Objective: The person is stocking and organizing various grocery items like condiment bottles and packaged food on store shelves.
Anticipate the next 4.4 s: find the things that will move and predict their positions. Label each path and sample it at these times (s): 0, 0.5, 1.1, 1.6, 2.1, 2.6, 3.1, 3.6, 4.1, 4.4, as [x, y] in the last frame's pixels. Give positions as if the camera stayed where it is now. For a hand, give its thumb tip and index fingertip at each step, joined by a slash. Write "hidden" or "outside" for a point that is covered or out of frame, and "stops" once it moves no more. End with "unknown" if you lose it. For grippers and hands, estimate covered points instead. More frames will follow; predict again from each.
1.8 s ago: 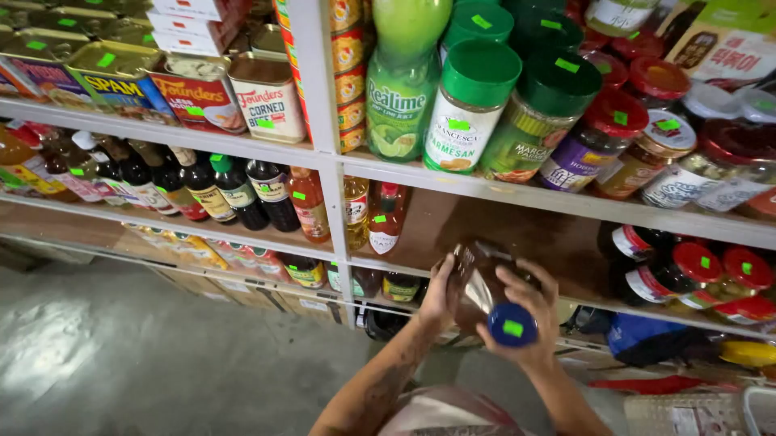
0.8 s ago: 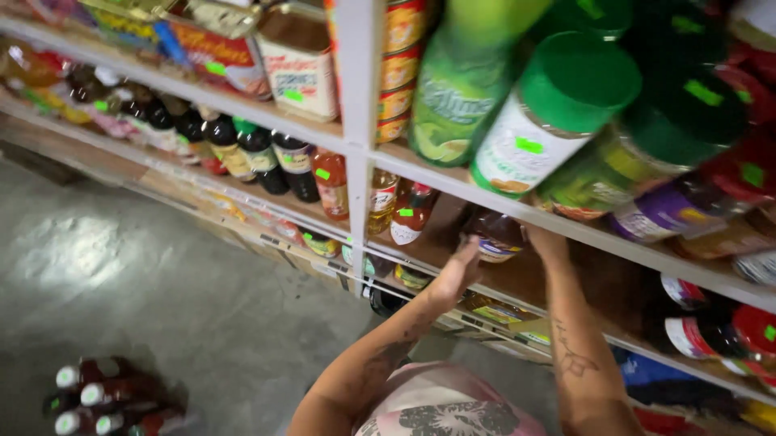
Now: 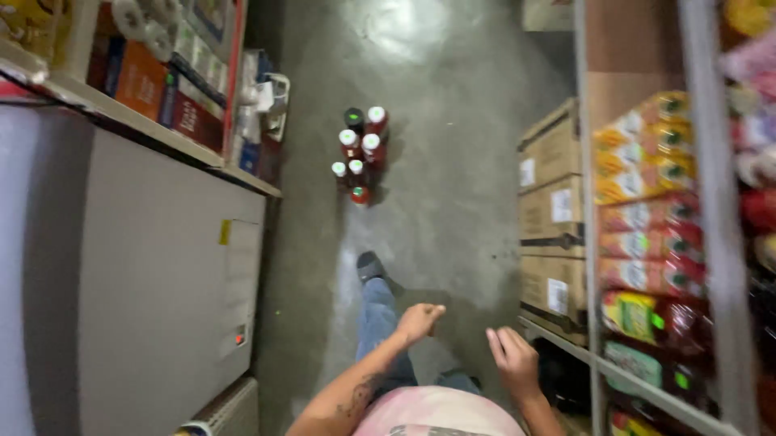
red sriracha bottle with green cap: [359, 194] [359, 194] [390, 177] [475, 201] outside outside outside outside outside outside
left hand: [443, 308]/[438, 319] [365, 184]/[372, 190] [377, 176]/[370, 155] [477, 193]/[468, 165] outside outside outside outside outside outside
right hand: [488, 331]/[495, 337] [394, 184]/[397, 184] [384, 162]/[386, 154] [505, 146]/[502, 141] outside outside outside outside outside outside

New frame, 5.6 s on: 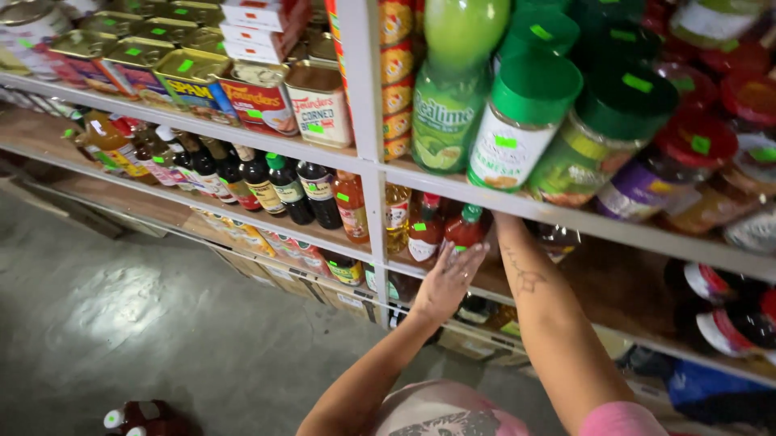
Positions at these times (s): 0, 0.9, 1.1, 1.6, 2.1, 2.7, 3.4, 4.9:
brown sauce bottle with blue cap: [555, 240] [555, 240] [555, 240] [528, 253] [543, 268] [519, 269] [505, 276] [505, 276]
red sriracha bottle with green cap: [464, 233] [465, 236] [467, 238] [466, 239] [468, 253] [468, 252] [460, 262] [460, 262]
left hand: [461, 281]/[483, 252] [457, 281]/[476, 255] [460, 279]/[480, 254] [458, 293]/[477, 269] [463, 281]/[438, 269] [458, 278]/[438, 267] [443, 296]/[436, 282] [158, 392]/[144, 393]
right hand: [479, 171]/[480, 156] [481, 196]/[485, 184] [484, 197]/[486, 184] [537, 242]/[542, 223] [553, 253]/[564, 233] [518, 259]/[556, 235] [517, 280]/[560, 265] [176, 365]/[169, 356]

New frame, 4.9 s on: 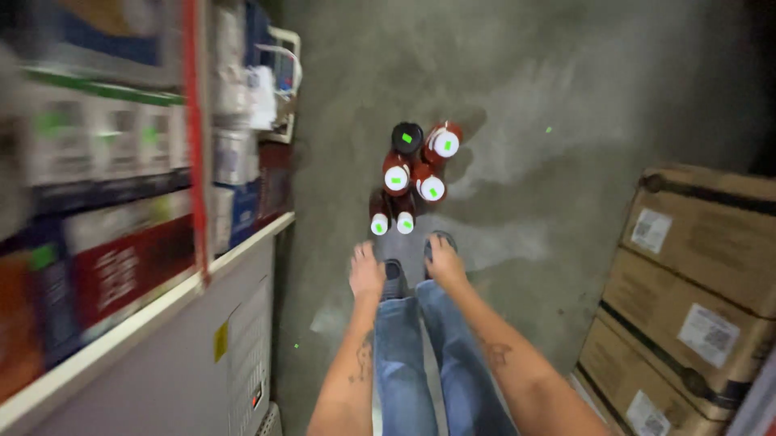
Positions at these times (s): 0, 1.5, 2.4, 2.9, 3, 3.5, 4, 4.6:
barbecue sauce bottle with white cap: [405, 213] outside hidden hidden hidden hidden hidden hidden
right hand: [425, 260]/[429, 236] outside unknown

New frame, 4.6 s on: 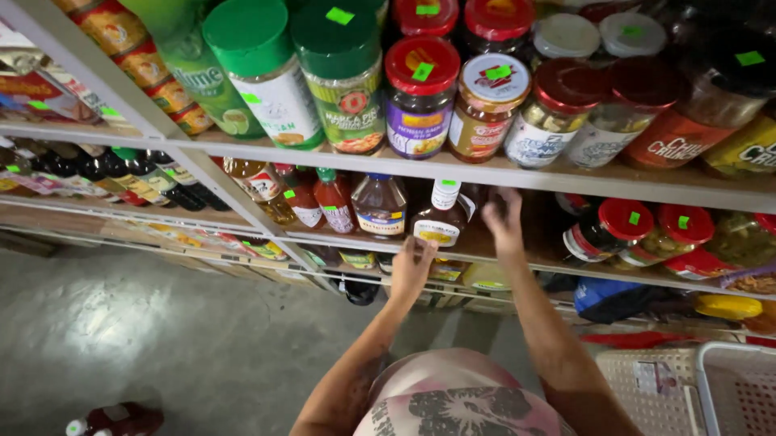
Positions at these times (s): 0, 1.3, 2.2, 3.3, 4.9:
ketchup bottle with white cap: hidden outside outside outside [62, 368]
ketchup bottle with white cap: hidden [107, 415] [107, 415] [107, 415] [90, 348]
left hand: [433, 242]/[430, 248] [432, 224]/[447, 229] [412, 224]/[424, 223] [232, 383]/[242, 381] [67, 365]/[54, 368]
right hand: [485, 209]/[499, 187] [469, 177]/[453, 176] [461, 183]/[452, 176] [207, 370]/[195, 362] [94, 355]/[83, 350]

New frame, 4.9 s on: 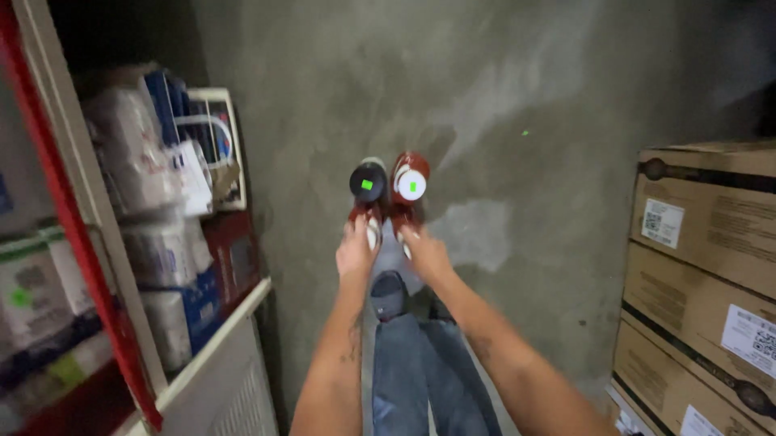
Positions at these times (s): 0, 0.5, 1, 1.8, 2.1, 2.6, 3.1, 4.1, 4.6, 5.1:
ketchup bottle with white cap: [366, 223] outside outside hidden hidden hidden hidden hidden hidden outside
ketchup bottle with white cap: [405, 224] outside outside hidden hidden hidden hidden hidden hidden hidden
left hand: [378, 235]/[363, 220] outside unknown

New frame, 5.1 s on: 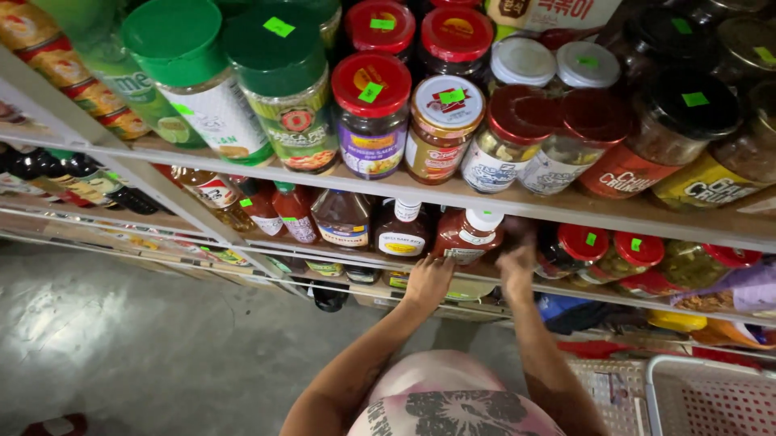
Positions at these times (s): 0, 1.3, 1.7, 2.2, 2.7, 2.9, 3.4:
ketchup bottle with white cap: [468, 236] [458, 227] [459, 224] stops
left hand: [445, 272]/[446, 266] [458, 269]/[431, 241] [456, 271]/[428, 237] [429, 301]/[422, 270] [202, 422]/[203, 424] outside [35, 425]/[37, 431]
right hand: [505, 251]/[522, 216] [453, 238]/[482, 213] [455, 237]/[481, 213] [447, 263]/[463, 248] [230, 361]/[220, 356] [188, 355]/[182, 350] [92, 337]/[110, 331]

